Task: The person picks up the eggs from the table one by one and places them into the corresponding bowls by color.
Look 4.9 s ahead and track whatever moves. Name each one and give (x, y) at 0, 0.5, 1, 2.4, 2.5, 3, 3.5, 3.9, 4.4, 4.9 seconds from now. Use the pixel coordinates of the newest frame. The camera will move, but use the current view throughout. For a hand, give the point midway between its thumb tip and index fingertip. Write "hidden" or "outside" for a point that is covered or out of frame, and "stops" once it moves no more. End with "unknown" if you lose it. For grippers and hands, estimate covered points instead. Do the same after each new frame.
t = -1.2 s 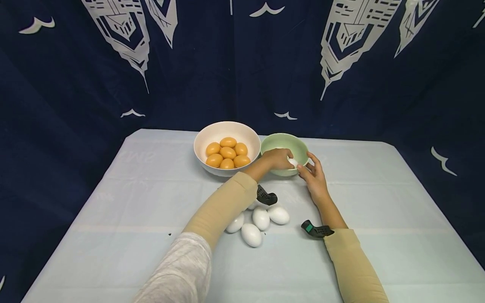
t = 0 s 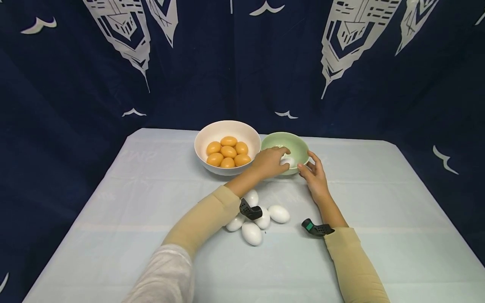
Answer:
white egg: hidden (234, 200) (234, 200) (234, 200) (234, 200) (234, 199) (234, 199) (232, 196) (238, 187) (251, 180)
left hand: (294, 158) (289, 164) (277, 170) (244, 191) (244, 192) (245, 196) (245, 196) (242, 192) (248, 183) (261, 176)

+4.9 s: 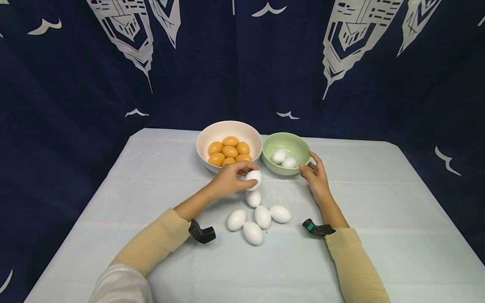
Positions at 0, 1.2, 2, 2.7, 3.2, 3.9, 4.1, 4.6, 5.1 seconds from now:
white egg: (252, 180) (278, 162) (285, 157) (288, 159) (294, 159) stops
left hand: (262, 176) (289, 157) (296, 151) (297, 157) (296, 161) (294, 164) (294, 164) (296, 161) (298, 160)

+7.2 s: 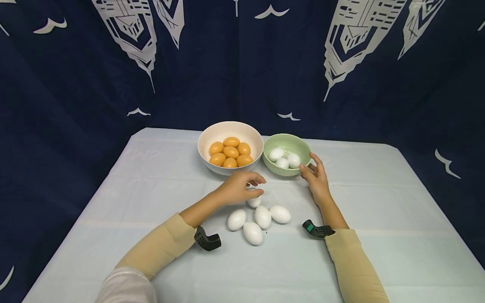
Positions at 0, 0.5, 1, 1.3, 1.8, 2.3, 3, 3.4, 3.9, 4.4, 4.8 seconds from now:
white egg: (236, 220) (236, 220) (236, 220) (236, 220) (237, 219) (237, 220) (237, 220) (236, 218) (239, 209) (248, 199) (254, 194)
left hand: (269, 187) (263, 195) (252, 203) (250, 208) (247, 214) (248, 217) (248, 218) (246, 215) (249, 205) (257, 195) (263, 189)

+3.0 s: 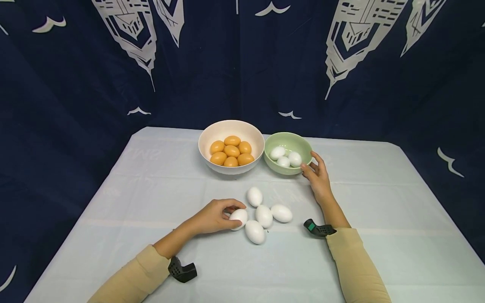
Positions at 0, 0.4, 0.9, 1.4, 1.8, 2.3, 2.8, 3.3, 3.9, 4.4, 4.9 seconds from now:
white egg: (238, 219) (237, 217) (240, 208) (249, 198) (255, 193) (265, 184) (273, 172) (281, 164) (291, 155) (296, 156) (297, 157)
left hand: (249, 217) (247, 214) (250, 204) (258, 194) (264, 188) (274, 180) (282, 168) (289, 158) (300, 149) (305, 151) (306, 153)

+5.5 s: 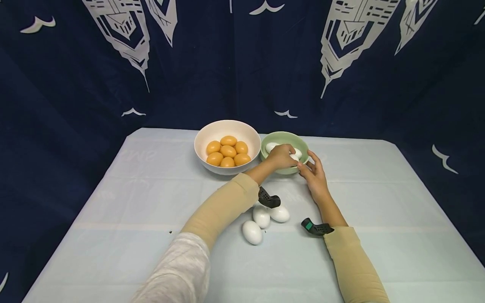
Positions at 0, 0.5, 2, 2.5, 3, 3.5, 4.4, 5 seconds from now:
left hand: (302, 157) (301, 159) (293, 155) (284, 165) (275, 176) (265, 185) (258, 200) (258, 199)

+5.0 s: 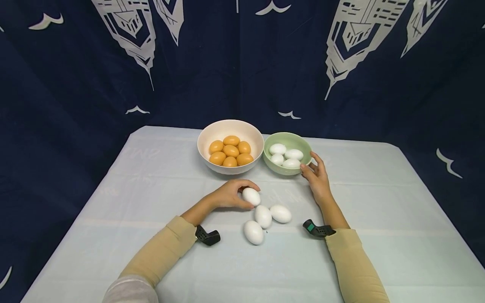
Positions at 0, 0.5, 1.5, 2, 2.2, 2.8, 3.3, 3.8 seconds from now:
white egg: (252, 197) (252, 191) (272, 178) (280, 170) (282, 166) (289, 157) (294, 159) (295, 159)
left hand: (261, 199) (263, 193) (283, 179) (291, 171) (293, 166) (300, 155) (303, 158) (304, 160)

